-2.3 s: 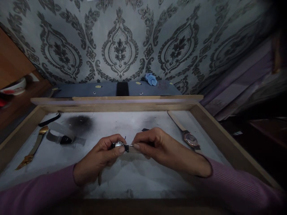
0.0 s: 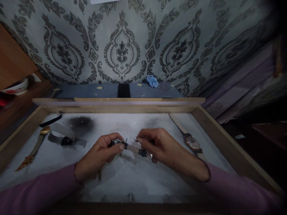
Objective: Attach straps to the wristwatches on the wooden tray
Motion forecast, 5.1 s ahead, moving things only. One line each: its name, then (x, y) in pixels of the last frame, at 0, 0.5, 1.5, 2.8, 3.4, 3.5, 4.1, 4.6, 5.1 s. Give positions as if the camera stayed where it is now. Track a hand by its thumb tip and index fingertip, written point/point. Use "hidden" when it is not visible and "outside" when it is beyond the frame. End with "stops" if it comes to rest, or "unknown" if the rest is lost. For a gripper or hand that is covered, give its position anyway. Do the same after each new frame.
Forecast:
left hand: (128, 144)/(124, 148) (130, 145)/(126, 150) (125, 144)/(124, 147) (125, 144)/(124, 148) (126, 143)/(124, 148) (126, 144)/(124, 148) (129, 149)/(125, 150) stops
right hand: (137, 140)/(138, 149) (125, 148)/(130, 153) (129, 144)/(125, 146) (129, 145)/(129, 149) (129, 145)/(130, 149) (129, 145)/(130, 149) (129, 147)/(129, 151) (126, 149)/(127, 149) (124, 155)/(131, 155)

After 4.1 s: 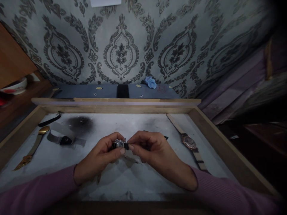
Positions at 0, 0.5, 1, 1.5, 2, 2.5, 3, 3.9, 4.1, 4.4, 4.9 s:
left hand: (128, 147)/(124, 148) (129, 147)/(125, 149) (128, 148)/(125, 148) (127, 150)/(124, 149) (127, 149)/(124, 148) (128, 151)/(125, 149) (129, 146)/(124, 150) (129, 152)/(124, 153) (128, 154)/(124, 154) (127, 149)/(123, 155) (127, 147)/(124, 153)
right hand: (127, 146)/(128, 150) (124, 148)/(126, 148) (123, 153)/(130, 153) (123, 154)/(129, 152) (123, 153)/(130, 152) (123, 150)/(130, 152) (123, 152)/(130, 151) (123, 151)/(130, 150) stops

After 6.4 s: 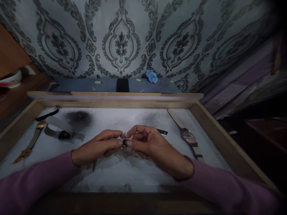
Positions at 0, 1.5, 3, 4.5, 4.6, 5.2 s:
left hand: (125, 142)/(122, 146) (125, 138)/(122, 142) stops
right hand: (123, 143)/(127, 140) (125, 141)/(130, 142) (126, 141)/(131, 141) (125, 138)/(129, 138) stops

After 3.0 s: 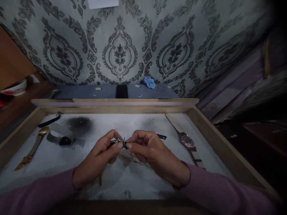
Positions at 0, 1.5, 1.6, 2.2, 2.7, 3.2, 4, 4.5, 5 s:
flat black blade: (160, 136) (160, 136) (160, 136) (160, 136) (160, 136) (160, 136) (150, 134) (150, 141) (136, 140)
right hand: (124, 146)/(130, 146) (124, 143)/(128, 143) (124, 143)/(127, 142) (124, 142)/(128, 141) (123, 143)/(129, 141) (123, 146)/(132, 144) (153, 137)/(152, 136) (145, 139)/(146, 139) (134, 135)/(134, 136)

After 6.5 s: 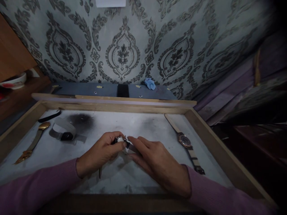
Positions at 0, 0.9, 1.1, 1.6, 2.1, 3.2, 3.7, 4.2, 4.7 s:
small silver wristwatch with black strap: (120, 140) (120, 140) (120, 140) (120, 140) (120, 140) (123, 140) (126, 141) (128, 136) (158, 143)
flat black blade: (131, 143) (128, 142) (128, 141) (127, 141) (134, 144) (137, 136) (140, 134) (148, 132) (185, 157)
left hand: (129, 143)/(126, 146) (130, 141)/(126, 145) (129, 141)/(127, 144) (130, 142)/(126, 144) (129, 141)/(125, 145) (127, 140)/(129, 145) (127, 141)/(125, 145) (118, 140)/(111, 145) (149, 134)/(138, 135)
right hand: (128, 154)/(125, 142) (138, 148)/(128, 140) (139, 147)/(127, 139) (140, 147)/(128, 139) (129, 147)/(126, 146) (130, 143)/(135, 147) (133, 139)/(139, 142) (139, 137)/(145, 140) (173, 159)/(177, 158)

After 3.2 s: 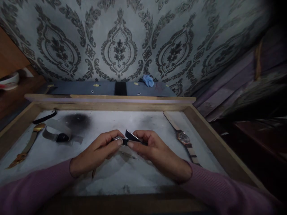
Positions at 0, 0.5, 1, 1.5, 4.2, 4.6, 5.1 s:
small silver wristwatch with black strap: (119, 140) (121, 141) (124, 136) (156, 142) (162, 115) stops
flat black blade: (133, 137) (136, 133) (142, 129) (176, 152) (142, 122) (142, 123) (142, 124)
left hand: (123, 140)/(126, 145) (123, 141)/(122, 145) (115, 140)/(107, 146) (146, 133)/(136, 135) (34, 137)/(44, 132) (14, 104)/(15, 100) unknown
right hand: (126, 144)/(131, 147) (129, 138)/(136, 142) (137, 137)/(143, 139) (171, 158)/(175, 157) (144, 127)/(138, 124) unknown

